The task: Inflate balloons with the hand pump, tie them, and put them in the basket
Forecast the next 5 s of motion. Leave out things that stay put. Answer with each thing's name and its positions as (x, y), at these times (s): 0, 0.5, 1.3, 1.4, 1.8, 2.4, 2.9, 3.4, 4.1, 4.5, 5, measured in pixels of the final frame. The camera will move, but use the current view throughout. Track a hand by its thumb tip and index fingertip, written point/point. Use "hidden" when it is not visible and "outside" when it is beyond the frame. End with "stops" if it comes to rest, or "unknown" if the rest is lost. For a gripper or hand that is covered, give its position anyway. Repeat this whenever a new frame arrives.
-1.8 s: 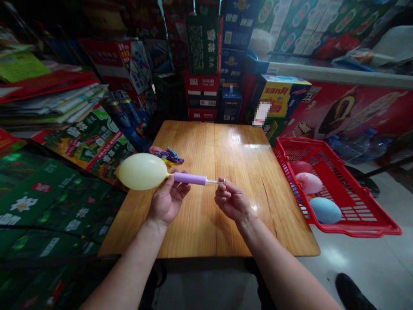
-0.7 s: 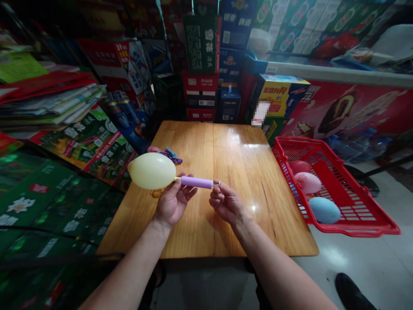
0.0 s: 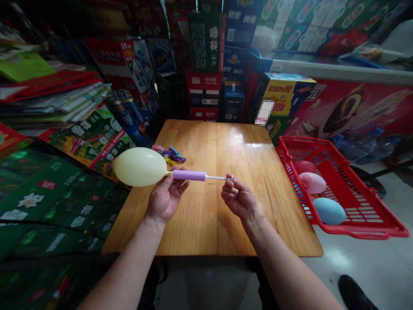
pale yellow inflated balloon: (140, 167) (145, 167) (142, 164) (140, 168) (135, 170) (152, 172) (151, 172) (147, 170) (150, 168) (155, 170) (110, 174)
purple hand pump: (189, 176) (192, 178) (190, 177) (189, 176) (186, 175) (199, 182) (199, 183) (196, 182) (197, 182) (199, 185) (203, 182)
left hand: (175, 175)/(177, 169) (176, 176)/(179, 170) (175, 175)/(178, 170) (174, 176)/(177, 170) (173, 175)/(176, 170) (179, 178)/(182, 172) (180, 178)/(182, 173) (178, 177)/(180, 171) (183, 179)/(184, 174) (186, 181)/(187, 177) (152, 175)/(152, 171)
right hand: (229, 179)/(228, 178) (225, 181)/(224, 180) (227, 180)/(225, 178) (226, 181)/(225, 179) (228, 180)/(227, 178) (223, 183)/(221, 181) (223, 183)/(222, 182) (224, 181)/(223, 180) (220, 183)/(217, 182) (212, 184)/(213, 190) (210, 182)/(210, 182)

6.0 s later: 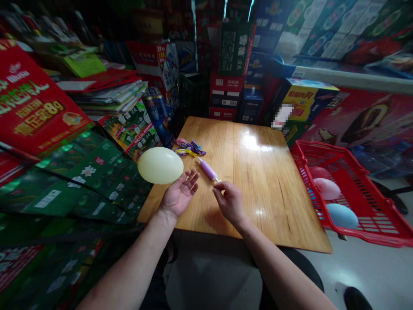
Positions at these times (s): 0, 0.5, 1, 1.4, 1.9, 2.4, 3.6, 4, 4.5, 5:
pale yellow inflated balloon: (161, 165) (148, 257) outside outside outside outside outside outside outside outside
left hand: (186, 174)/(188, 172) (196, 267)/(199, 262) outside outside outside outside outside outside outside/(171, 302) (141, 281)/(151, 270)
right hand: (216, 188)/(214, 187) (199, 286)/(199, 279) outside outside outside outside (202, 309)/outside outside (168, 303)/outside (174, 211)/(176, 213)

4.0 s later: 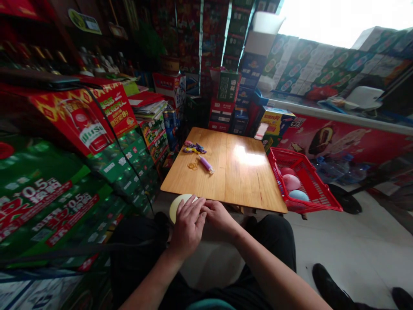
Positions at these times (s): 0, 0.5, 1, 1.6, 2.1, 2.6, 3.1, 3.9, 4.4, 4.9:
pale yellow inflated balloon: (181, 208) (184, 224) (178, 216) (186, 210) (226, 197) (228, 182) (223, 179) (221, 176) (220, 177) (219, 179)
yellow rubber band: hidden hidden hidden (195, 165) (227, 172) (233, 168) (228, 168) (224, 164) (223, 165) (225, 168)
left hand: (205, 216)/(208, 204) (191, 208)/(194, 206) (178, 199)/(180, 200) (184, 192)/(186, 192) (228, 173)/(226, 174) (232, 167)/(231, 168) (228, 166)/(227, 165) (225, 162)/(223, 160) (224, 163)/(223, 163) (224, 167)/(226, 167)
right hand: (199, 208)/(200, 215) (193, 206)/(194, 212) (189, 178)/(190, 181) (195, 167)/(195, 171) (227, 170)/(228, 175) (236, 164)/(236, 167) (230, 166)/(232, 167) (226, 166)/(228, 168) stops

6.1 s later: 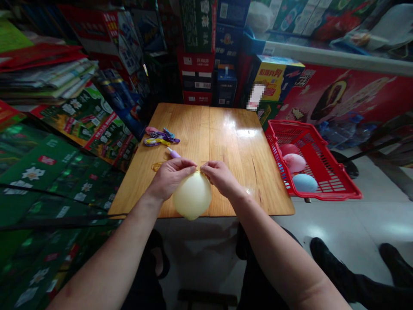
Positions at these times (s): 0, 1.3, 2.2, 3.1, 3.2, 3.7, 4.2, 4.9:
pale yellow inflated balloon: (192, 195) (190, 192) (190, 192) (190, 194) (189, 194) (192, 178) (198, 165) (223, 159)
yellow rubber band: (199, 170) (201, 172) (202, 174) (194, 171) (193, 171) (211, 160) (225, 158) hidden
left hand: (196, 168)/(196, 167) (200, 172)/(200, 166) (202, 172)/(200, 169) (192, 167)/(193, 165) (193, 167)/(194, 166) (184, 159)/(184, 156) (192, 163)/(189, 156) (230, 161)/(220, 152)
right hand: (200, 171)/(205, 175) (200, 170)/(204, 173) (200, 169)/(205, 173) (197, 168)/(199, 173) (195, 171)/(198, 174) (211, 160)/(213, 164) (223, 160)/(226, 161) (258, 158)/(257, 155)

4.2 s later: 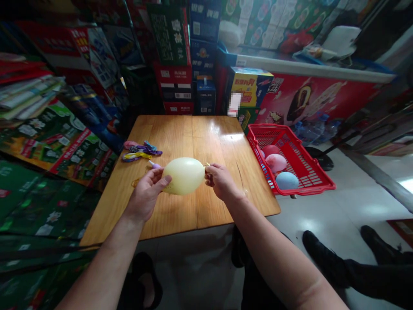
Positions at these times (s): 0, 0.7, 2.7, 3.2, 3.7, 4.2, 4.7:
pale yellow inflated balloon: (184, 176) (209, 167) hidden (269, 158) stops
deflated yellow balloon: (136, 156) (136, 156) (136, 156) (136, 156) (136, 156) (140, 153) (182, 186)
left hand: (171, 177)/(170, 169) (211, 170)/(201, 162) (211, 182)/(204, 172) (144, 178)/(140, 173) (138, 166)/(140, 159) (136, 157)/(135, 152) (172, 177)/(176, 175)
right hand: (204, 169)/(208, 171) (239, 164)/(238, 161) unknown

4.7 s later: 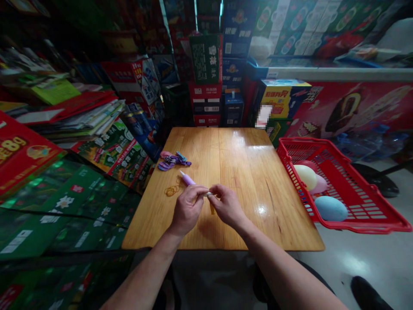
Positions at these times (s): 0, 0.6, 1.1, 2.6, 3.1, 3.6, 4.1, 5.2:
purple hand pump: (189, 181) (189, 181) (189, 181) (197, 190) stops
deflated yellow balloon: (210, 201) (198, 189) (190, 189) (170, 181) (175, 180) (179, 180) stops
left hand: (204, 194)/(208, 192) (197, 186)/(200, 188) (193, 190)/(198, 191) (172, 180)/(170, 180) (180, 180)/(177, 179) (184, 181)/(182, 179) stops
right hand: (208, 195)/(209, 193) (203, 198)/(206, 199) (197, 196)/(199, 200) (207, 198)/(205, 195) (210, 199)/(207, 196) (208, 199)/(206, 199) (209, 197)/(209, 208) (208, 196)/(209, 200)

